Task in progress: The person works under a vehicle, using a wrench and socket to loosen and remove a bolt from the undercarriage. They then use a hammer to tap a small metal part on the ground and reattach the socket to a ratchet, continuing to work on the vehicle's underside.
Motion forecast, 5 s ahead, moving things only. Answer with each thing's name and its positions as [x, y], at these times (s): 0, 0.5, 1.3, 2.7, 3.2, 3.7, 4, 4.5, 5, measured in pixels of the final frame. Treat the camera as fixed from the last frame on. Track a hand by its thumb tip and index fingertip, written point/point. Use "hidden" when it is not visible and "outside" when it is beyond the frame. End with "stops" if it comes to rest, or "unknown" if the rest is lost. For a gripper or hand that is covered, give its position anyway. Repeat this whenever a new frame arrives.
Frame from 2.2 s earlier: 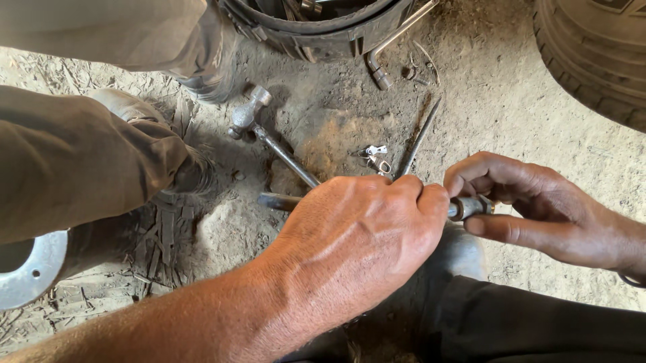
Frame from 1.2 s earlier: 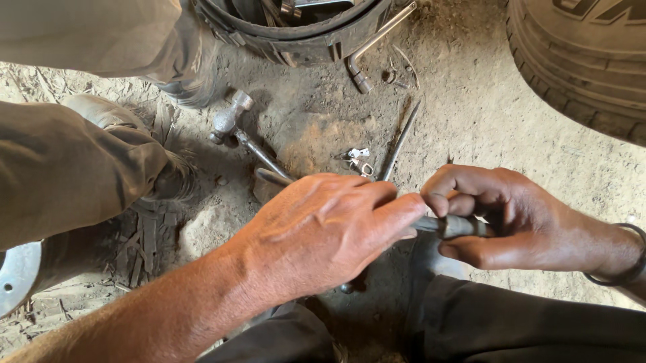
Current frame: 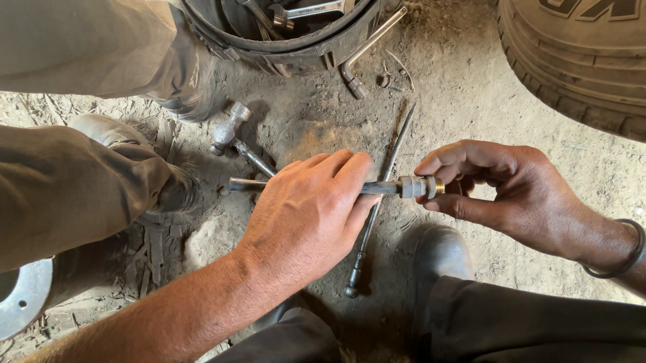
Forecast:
short black hose with metal fitting: [376, 188] [376, 194] [382, 201] [376, 203] [375, 200] [374, 199] [372, 200] [373, 203] [401, 204]
left hand: [375, 201]/[356, 185] [375, 209]/[362, 191] [384, 220]/[371, 197] [386, 215]/[371, 189] [385, 213]/[370, 193] [384, 212]/[366, 192] [381, 212]/[360, 190] [382, 212]/[364, 192] [400, 227]/[390, 206]
right hand: [442, 210]/[428, 177] [447, 217]/[431, 184] [442, 222]/[426, 187] [434, 216]/[419, 186] [439, 207]/[424, 177] [441, 203]/[432, 175] [441, 200]/[431, 175] [444, 195]/[428, 172] [444, 179]/[431, 168]

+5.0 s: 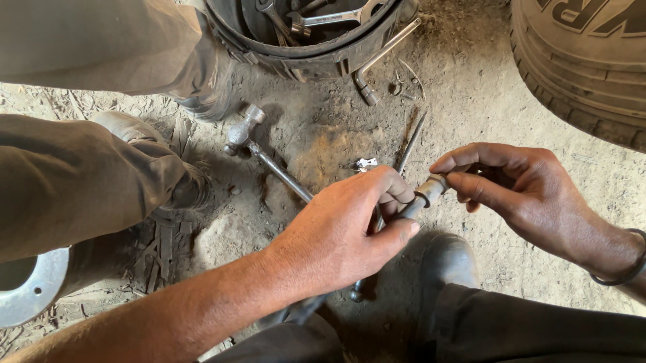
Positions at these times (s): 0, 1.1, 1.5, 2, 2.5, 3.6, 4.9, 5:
short black hose with metal fitting: [410, 210] [416, 157] [418, 201] [443, 192] [448, 196] [423, 213] [440, 239] [433, 234]
left hand: [409, 232]/[399, 212] [403, 214]/[385, 219] [415, 220]/[401, 224] [387, 214]/[411, 233] [418, 232]/[410, 225] [418, 236]/[391, 228] [440, 223]/[420, 238] [422, 195]/[415, 231]
right hand: [453, 186]/[440, 175] [434, 220]/[425, 201] [435, 213]/[439, 178] [441, 207]/[454, 173] [437, 216]/[476, 181] [429, 230]/[442, 207] [443, 256]/[452, 215] [438, 255]/[450, 217]

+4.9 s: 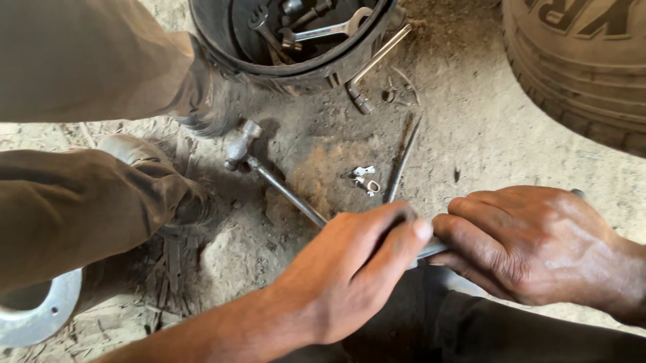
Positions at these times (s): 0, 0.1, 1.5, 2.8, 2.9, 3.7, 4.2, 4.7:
short black hose with metal fitting: [434, 248] [427, 243] [408, 256] [394, 251] [391, 247] [377, 249] [361, 246] [359, 248]
left hand: [429, 234]/[412, 248] [411, 205]/[408, 240] [383, 188]/[385, 247] [364, 205]/[363, 251] [365, 206]/[369, 241] [314, 191]/[315, 216] [325, 183]/[316, 220] [325, 184]/[312, 216]
right hand: [440, 263]/[447, 222] [435, 263]/[445, 224] [425, 283]/[439, 265] [410, 279]/[421, 253] [409, 273]/[420, 247] [409, 281]/[380, 264] [423, 281]/[377, 238] [409, 289]/[358, 239]

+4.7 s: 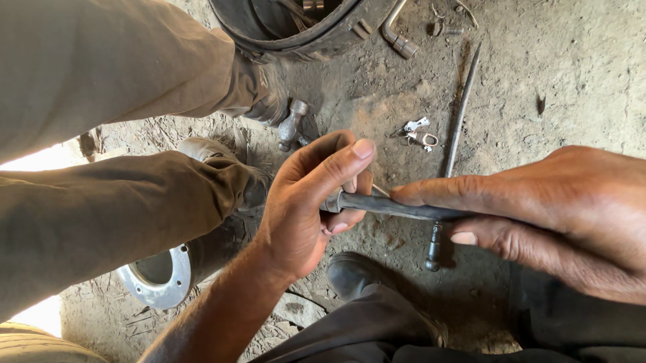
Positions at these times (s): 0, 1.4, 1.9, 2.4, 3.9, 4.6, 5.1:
short black hose with metal fitting: [409, 210] [409, 208] [401, 193] [392, 199] [509, 223] [403, 175] [397, 166]
left hand: [355, 148]/[349, 184] [338, 133]/[343, 182] [343, 136]/[351, 177] [357, 137]/[368, 175] [478, 273]/[482, 229] [416, 183]/[403, 176] [404, 173]/[392, 161]
right hand: [477, 248]/[412, 200] [449, 239]/[467, 215] [440, 218]/[462, 206] [411, 230]/[429, 213] [458, 193]/[461, 224] [453, 212]/[459, 206] [481, 218]/[444, 215]

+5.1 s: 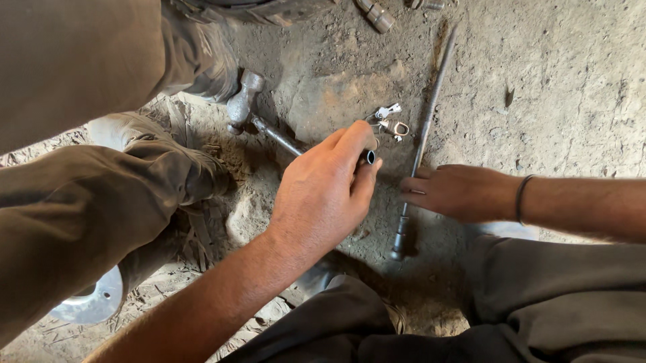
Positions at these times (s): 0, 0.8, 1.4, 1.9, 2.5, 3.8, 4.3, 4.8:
short black hose with metal fitting: [368, 158] [356, 168] [363, 158] [369, 150] [364, 154] [361, 147] [358, 140] [351, 136]
long pointed steel rod with knob end: [421, 149] [454, 132] [509, 41] [482, 132] [468, 118] [513, 89] [521, 72] [457, 95]
left hand: [375, 165]/[363, 153] [362, 179]/[363, 163] [373, 181]/[366, 167] [369, 171]/[359, 157] [365, 170]/[354, 158] [361, 162]/[347, 152] [359, 151]/[339, 140] [355, 144]/[332, 141]
right hand: [439, 201]/[404, 197] [466, 167]/[436, 174] [490, 72]/[493, 62] [549, 72]/[517, 68] [540, 34]/[500, 44] [478, 68]/[450, 63] [498, 50]/[465, 51] [443, 87]/[427, 94]

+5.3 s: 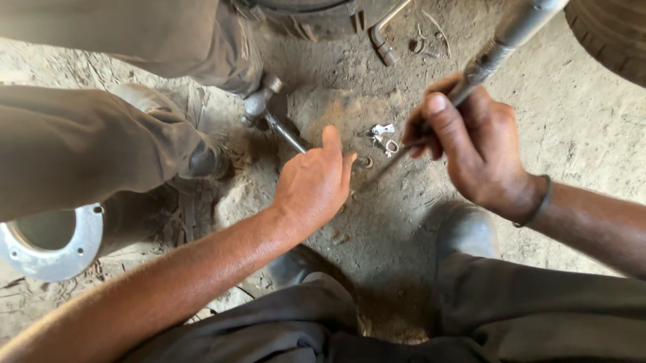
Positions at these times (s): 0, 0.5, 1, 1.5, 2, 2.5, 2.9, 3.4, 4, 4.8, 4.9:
short black hose with metal fitting: [342, 150] [335, 146] [346, 119] outside stops
long pointed steel rod with knob end: [464, 89] [491, 80] [519, 193] [521, 191] [513, 180] [513, 180] [513, 180] [513, 180] [513, 180] [513, 180] [519, 188]
L-shaped socket wrench: [384, 22] [384, 22] [384, 22] [384, 22] [384, 22] outside [413, 31] [417, 53] [376, 173] stops
small shiny metal clamps: [385, 138] [385, 138] [385, 138] [385, 138] [385, 138] [385, 138] [385, 138] [385, 146] [385, 152] hidden hidden
left hand: [353, 154]/[332, 148] [346, 146]/[328, 142] [371, 114]/[364, 111] [351, 85]/[340, 51] [368, 240]/[358, 216] [371, 276]/[365, 259] [376, 269]/[367, 249] [394, 141]/[367, 106] [378, 204]/[368, 205] [384, 209]/[373, 206] [384, 207]/[372, 205]
right hand: [450, 99]/[436, 103] [479, 90]/[492, 96] [483, 131]/[495, 138] [466, 140]/[473, 141] [417, 117]/[419, 101] [384, 93]/[376, 62] [393, 113]/[385, 98] [392, 112]/[378, 105] [392, 166]/[373, 152] [449, 133]/[465, 119] [463, 146]/[483, 134]

